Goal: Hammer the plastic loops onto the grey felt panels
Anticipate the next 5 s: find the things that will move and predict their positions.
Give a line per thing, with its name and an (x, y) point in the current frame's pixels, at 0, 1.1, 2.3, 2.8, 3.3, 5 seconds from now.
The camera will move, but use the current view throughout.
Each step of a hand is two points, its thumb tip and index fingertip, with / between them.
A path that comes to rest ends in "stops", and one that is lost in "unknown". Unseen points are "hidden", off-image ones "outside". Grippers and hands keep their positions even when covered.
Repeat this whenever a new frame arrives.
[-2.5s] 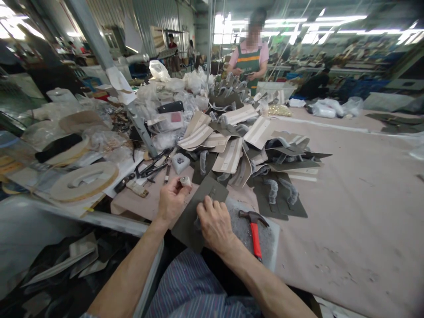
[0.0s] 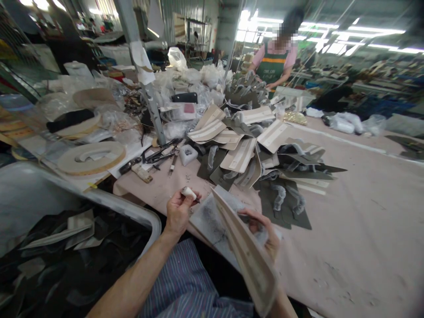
red and black claw hammer: (260, 242) (260, 242) (257, 254) (255, 234) (381, 177) (267, 252)
small white punch tool: (189, 193) (214, 196) (216, 199) (215, 201) (217, 201) (194, 192)
left hand: (193, 194)/(192, 191) (217, 198)/(216, 196) (218, 202)/(221, 200) (217, 205)/(221, 204) (217, 205)/(221, 204) (200, 194)/(197, 191)

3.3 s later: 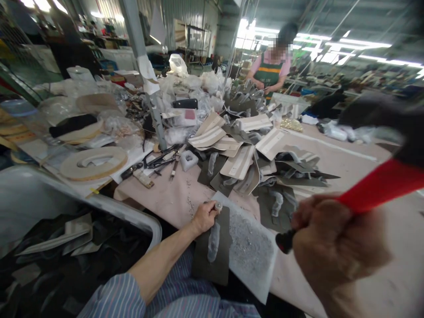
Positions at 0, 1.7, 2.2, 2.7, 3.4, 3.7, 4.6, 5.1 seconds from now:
red and black claw hammer: (368, 193) (265, 258) (265, 258) (265, 258) (265, 258) (265, 258) (259, 252) (260, 231)
small white punch tool: (218, 208) (197, 200) (198, 205) (177, 201) (215, 199) (219, 200) (223, 206) (224, 207)
left hand: (218, 212)/(222, 211) (202, 202)/(199, 198) (203, 208)/(202, 205) (182, 201)/(181, 200) (219, 203)/(219, 200) (223, 205)/(223, 202) (224, 211)/(227, 207) (223, 212)/(227, 211)

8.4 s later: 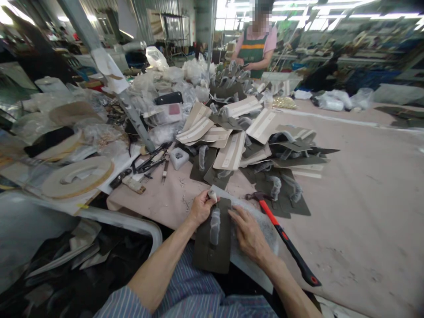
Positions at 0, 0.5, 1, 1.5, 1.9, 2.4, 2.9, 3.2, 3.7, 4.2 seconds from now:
red and black claw hammer: (280, 231) (278, 229) (271, 224) (274, 207) (258, 217) (256, 237) (260, 242) (260, 242) (258, 236) (262, 239)
small white punch tool: (212, 195) (214, 196) (217, 201) (217, 201) (218, 201) (218, 202) (177, 174) (186, 182) (215, 195) (218, 195)
grey felt panel with loop: (213, 234) (213, 235) (213, 235) (213, 235) (212, 235) (212, 235) (195, 240) (219, 235) stops
left hand: (217, 200)/(217, 197) (216, 201)/(219, 199) (217, 204)/(221, 203) (217, 205)/(221, 204) (216, 206)/(222, 203) (218, 206)/(222, 204) (183, 175)/(181, 175) (192, 188)/(191, 184) (219, 199)/(219, 196) (220, 201)/(222, 198)
right hand: (242, 227)/(230, 213) (273, 224)/(272, 224) (259, 220)/(259, 222) (266, 206)/(268, 211) (255, 214)/(257, 220) (252, 232)/(250, 224) (215, 222)/(209, 218) (219, 219)/(222, 213) (241, 221)/(245, 216) (255, 232)/(257, 236)

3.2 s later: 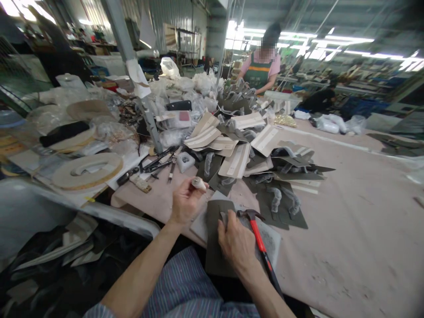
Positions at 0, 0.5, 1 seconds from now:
small white punch tool: (199, 184) (220, 200) (222, 200)
left hand: (205, 189)/(203, 185) (224, 203)/(224, 201) (225, 205)/(226, 203)
right hand: (224, 221)/(227, 217) (244, 226)/(248, 222) (256, 238)/(259, 242)

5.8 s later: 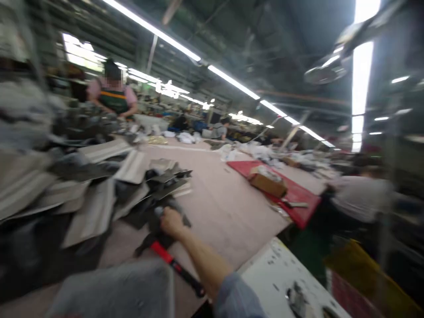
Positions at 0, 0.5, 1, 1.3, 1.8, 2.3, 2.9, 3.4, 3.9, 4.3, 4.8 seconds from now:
red and black claw hammer: (168, 260) (168, 260) (168, 260) (168, 260) (168, 260) (178, 260) (138, 285) (153, 280) (182, 270) (185, 273) (185, 273)
small white punch tool: hidden outside outside (78, 294) (88, 289) (93, 290) (94, 292) (95, 293) (93, 292) (41, 301) outside
grey felt panel with loop: hidden (152, 247) outside outside outside outside outside outside outside outside outside

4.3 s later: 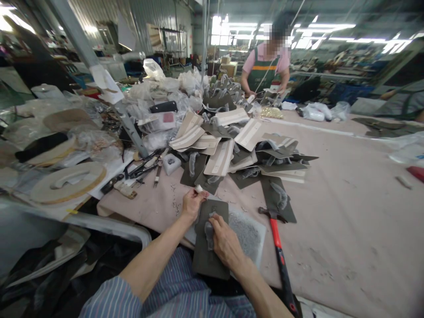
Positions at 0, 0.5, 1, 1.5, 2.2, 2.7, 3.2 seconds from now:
red and black claw hammer: (278, 247) (278, 247) (278, 247) (277, 245) (237, 212) (244, 217) (271, 229)
small white punch tool: (199, 190) (184, 189) (205, 196) (208, 196) (210, 200) stops
grey felt panel with loop: (212, 238) (211, 226) (206, 233) stops
left hand: (207, 192)/(205, 192) (192, 193)/(190, 191) (210, 200)/(210, 197) (212, 200)/(212, 198) (211, 204)/(214, 203) stops
right hand: (219, 233)/(207, 221) (215, 217)/(218, 210) (224, 219)/(225, 216) (273, 244)/(278, 247) (236, 209)/(240, 217) (240, 218)/(243, 224) (267, 224)/(267, 224)

